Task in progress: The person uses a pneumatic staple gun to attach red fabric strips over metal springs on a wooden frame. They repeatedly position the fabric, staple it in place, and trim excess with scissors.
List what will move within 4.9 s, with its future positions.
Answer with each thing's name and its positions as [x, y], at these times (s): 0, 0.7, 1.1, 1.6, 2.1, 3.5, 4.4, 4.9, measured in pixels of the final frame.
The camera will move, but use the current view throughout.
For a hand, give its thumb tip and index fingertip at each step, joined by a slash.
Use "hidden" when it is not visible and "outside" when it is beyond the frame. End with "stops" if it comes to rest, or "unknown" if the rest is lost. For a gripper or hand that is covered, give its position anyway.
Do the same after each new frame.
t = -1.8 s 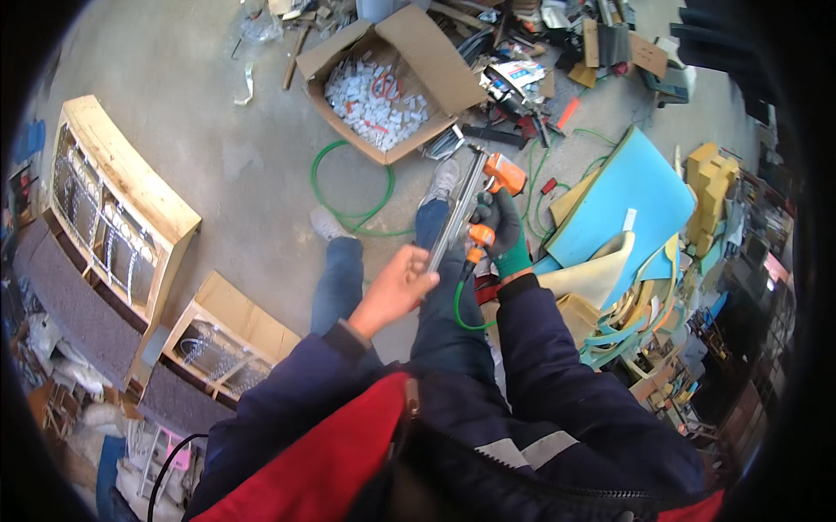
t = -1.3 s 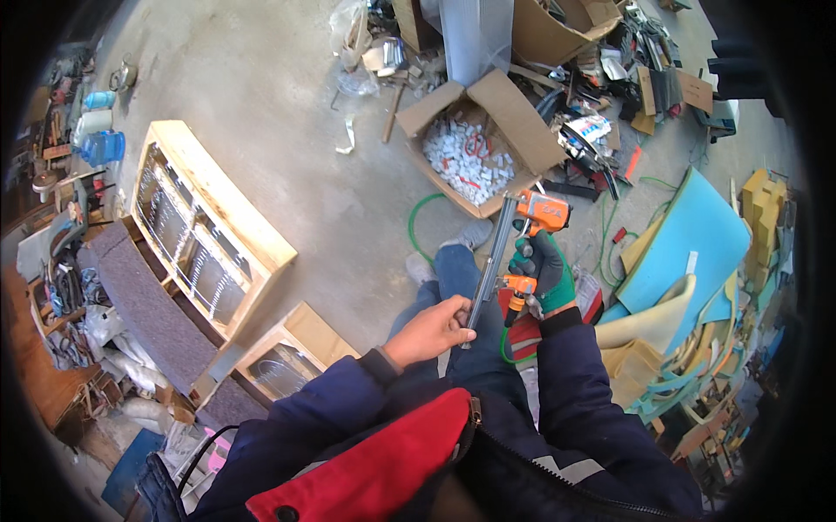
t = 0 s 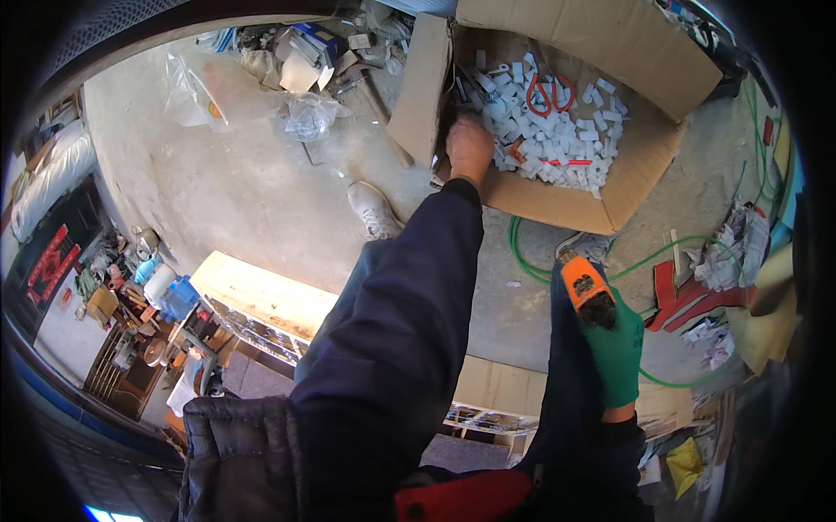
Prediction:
orange pneumatic staple gun: [587, 287] [606, 276] [749, 418] hidden hidden [628, 515] [670, 431] [653, 419]
folded red fabric strip: [664, 281] [664, 281] [664, 281] [664, 281] [664, 281] [664, 281] [664, 281] [647, 305]
left hand: [482, 127]/[465, 125] [478, 149]/[460, 137] unknown
right hand: [584, 321]/[594, 292] [596, 305]/[609, 284] [729, 447]/[730, 425] unknown

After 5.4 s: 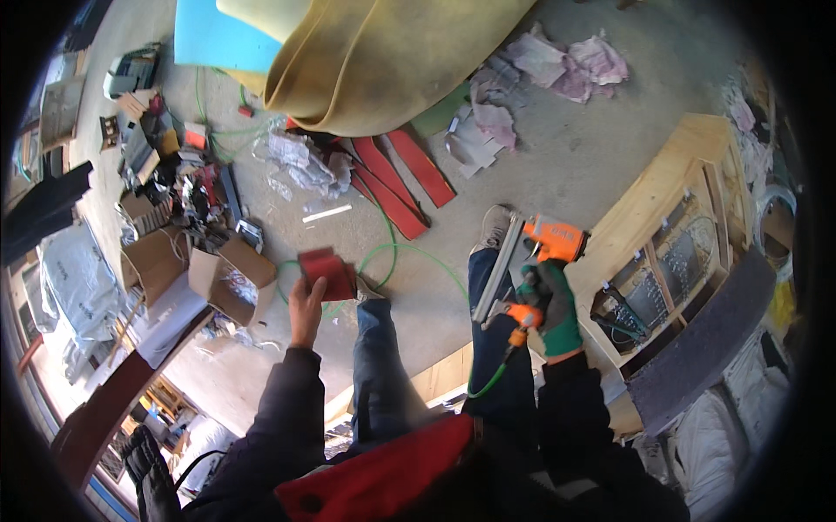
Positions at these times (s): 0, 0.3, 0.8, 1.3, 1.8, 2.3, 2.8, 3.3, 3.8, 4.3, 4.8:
orange pneumatic staple gun: [536, 258] [682, 245] [723, 143] [713, 15] hidden [699, 7] [707, 12] [704, 16] [701, 4] outside [730, 142]
folded red fabric strip: [328, 274] [354, 290] [608, 103] outside outside outside [653, 1] [636, 7] [697, 19] [761, 109] [784, 167]
scissors with orange and yellow handles: hidden outside outside outside outside outside outside outside outside [737, 115] [758, 175]
left hand: [324, 277]/[322, 283] [322, 289]/[337, 289] [608, 157]/[586, 89] [699, 23]/[674, 4] [713, 20]/[700, 15] outside outside outside [675, 9]/[677, 19] [745, 114]/[740, 108] [768, 173]/[764, 161]
right hand: [545, 266]/[539, 270] [685, 261]/[679, 234] [721, 160]/[701, 146] [715, 24]/[703, 19] unknown

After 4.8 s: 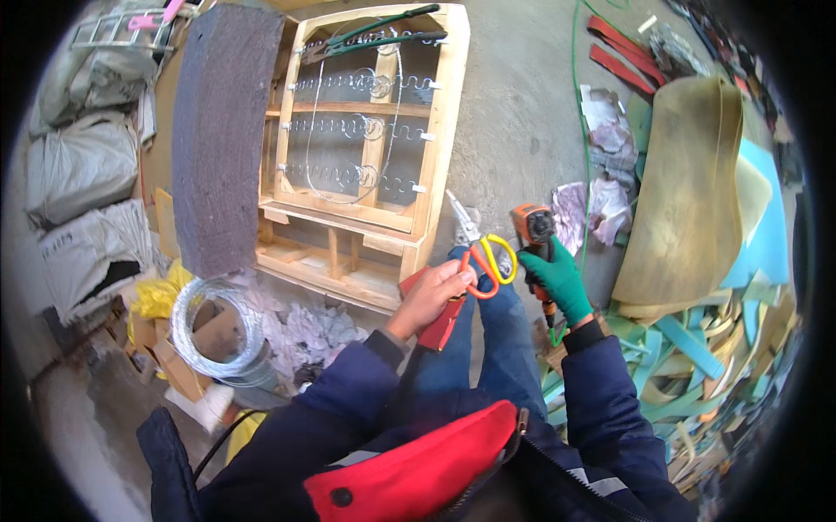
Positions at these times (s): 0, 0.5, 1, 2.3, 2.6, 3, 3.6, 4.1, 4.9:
orange pneumatic staple gun: [533, 232] [420, 210] [347, 121] [408, 123] [388, 106] [400, 116] [378, 62] outside outside
folded red fabric strip: [439, 321] [425, 303] [407, 196] [484, 108] [475, 103] [479, 109] [461, 89] [587, 32] [631, 22]
scissors with orange and yellow handles: [479, 248] [425, 240] hidden hidden hidden hidden [401, 65] hidden hidden
green-handled bolt cutters: [363, 35] [363, 35] [363, 35] [352, 25] [352, 28] [343, 27] outside [726, 49] [739, 137]
left hand: [467, 271]/[471, 280] [420, 242]/[432, 252] [387, 157]/[392, 152] [432, 137]/[440, 136] [420, 117]/[425, 119] [429, 129]/[439, 128] [385, 73]/[400, 79] outside outside
right hand: [523, 257]/[528, 242] [444, 241]/[446, 194] [353, 138]/[367, 125] [365, 20]/[375, 22] [361, 24]/[369, 29] [359, 19]/[366, 27] outside/[613, 3] [728, 64]/[724, 65] [744, 167]/[746, 173]

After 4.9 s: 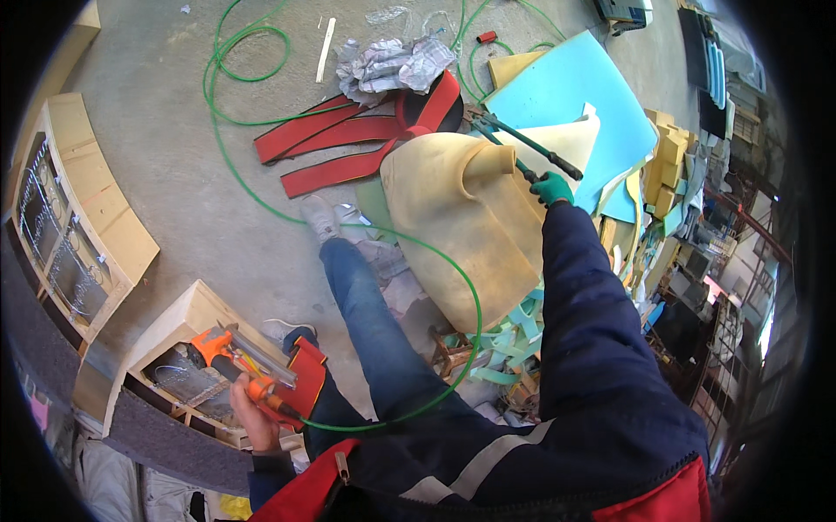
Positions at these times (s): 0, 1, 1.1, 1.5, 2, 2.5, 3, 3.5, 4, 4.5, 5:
orange pneumatic staple gun: [232, 359] [289, 451] [297, 460] [277, 451] [244, 384] [244, 377] [248, 392] stops
folded red fabric strip: [300, 384] [354, 456] [356, 465] [348, 470] [322, 459] [326, 461] [330, 461] [323, 448] [297, 466] [286, 459] [288, 444]
scissors with orange and yellow handles: hidden [296, 467] [306, 475] [316, 484] [293, 467] [295, 463] [298, 457] [237, 345] [234, 362] stops
left hand: [237, 379]/[247, 376] [321, 448]/[320, 444] [321, 459]/[325, 453] [325, 471]/[329, 466] [310, 461]/[312, 454] [309, 456]/[312, 451] [306, 454]/[309, 447] [312, 454]/[326, 458] [281, 470]/[295, 473] [270, 454]/[282, 459] [280, 446]/[280, 440]
right hand: [533, 187]/[539, 185] [304, 447]/[307, 442] [308, 455]/[311, 449] [284, 449]/[287, 442] [260, 382]/[254, 376] [254, 376]/[245, 370] [297, 441]/[298, 436] [232, 333]/[234, 329] [259, 374]/[258, 363] [294, 463]/[283, 461] [285, 444]/[287, 441]

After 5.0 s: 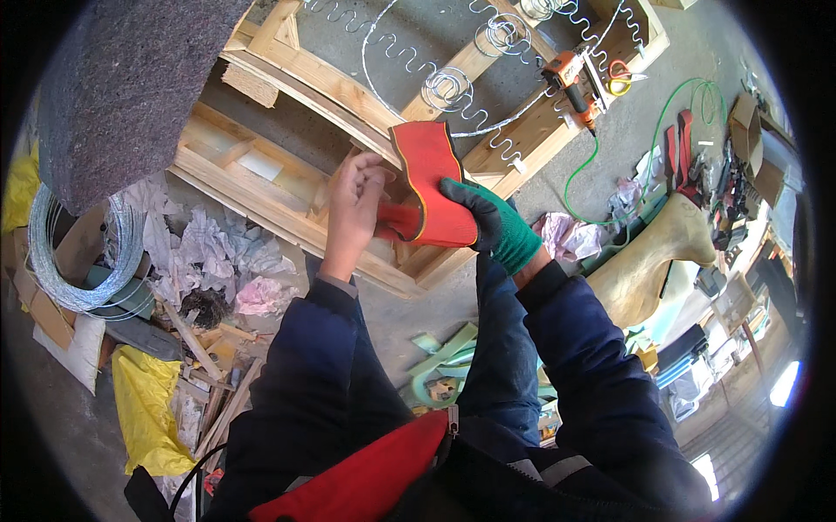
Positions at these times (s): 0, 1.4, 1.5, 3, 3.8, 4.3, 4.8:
orange pneumatic staple gun: [575, 82] [575, 82] [575, 82] [572, 81] [588, 151] [424, 169] [391, 152]
folded red fabric strip: [428, 189] [416, 152] [416, 152] [431, 92] [442, 87] [435, 90] [431, 90]
left hand: [377, 166]/[381, 160] [390, 123]/[401, 111] [391, 118]/[402, 105] [448, 55]/[444, 62] [460, 42]/[465, 50] [455, 48]/[465, 56] [451, 52]/[462, 57]
right hand: [450, 180]/[428, 183] [450, 144]/[428, 139] [448, 144]/[428, 139] [566, 107]/[579, 93] [575, 176]/[571, 168] [432, 188]/[429, 157] [400, 170]/[402, 144]

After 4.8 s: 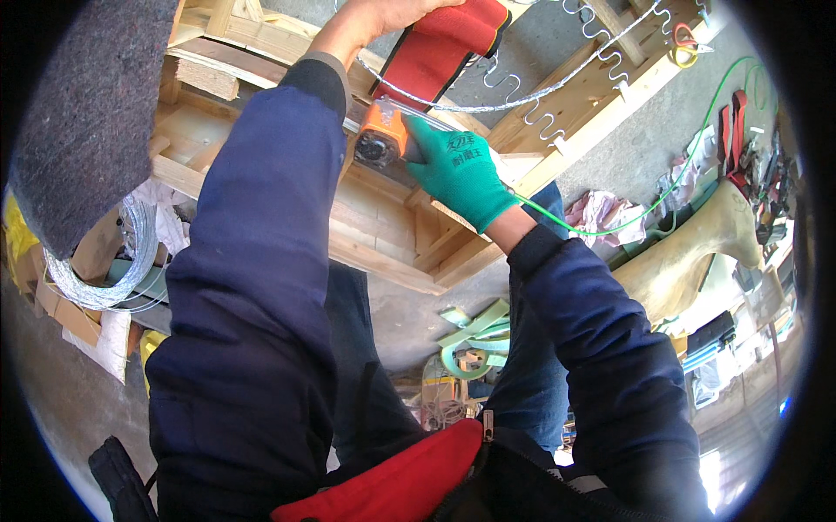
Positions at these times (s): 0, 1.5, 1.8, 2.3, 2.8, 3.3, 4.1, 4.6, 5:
orange pneumatic staple gun: [389, 137] [403, 132] [420, 143] [427, 149] [398, 133] [449, 173] [440, 105] [400, 114] [429, 110]
folded red fabric strip: [438, 50] [447, 49] [448, 51] [437, 50] [401, 49] [344, 96] [372, 176] stops
left hand: outside/[478, 4] [468, 6]/[486, 14] [465, 7]/[482, 14] [435, 17]/[432, 28] [370, 7]/[362, 21] [311, 70]/[309, 88] [336, 229]/[336, 221] [347, 227]/[350, 196] [335, 232]/[338, 204]
right hand: [405, 158]/[406, 123] [421, 157]/[421, 131] [434, 163]/[439, 143] [445, 170]/[450, 150] [424, 152]/[428, 131] [475, 195]/[475, 165] [470, 124]/[471, 125] [441, 135]/[454, 133] [463, 133]/[471, 134]

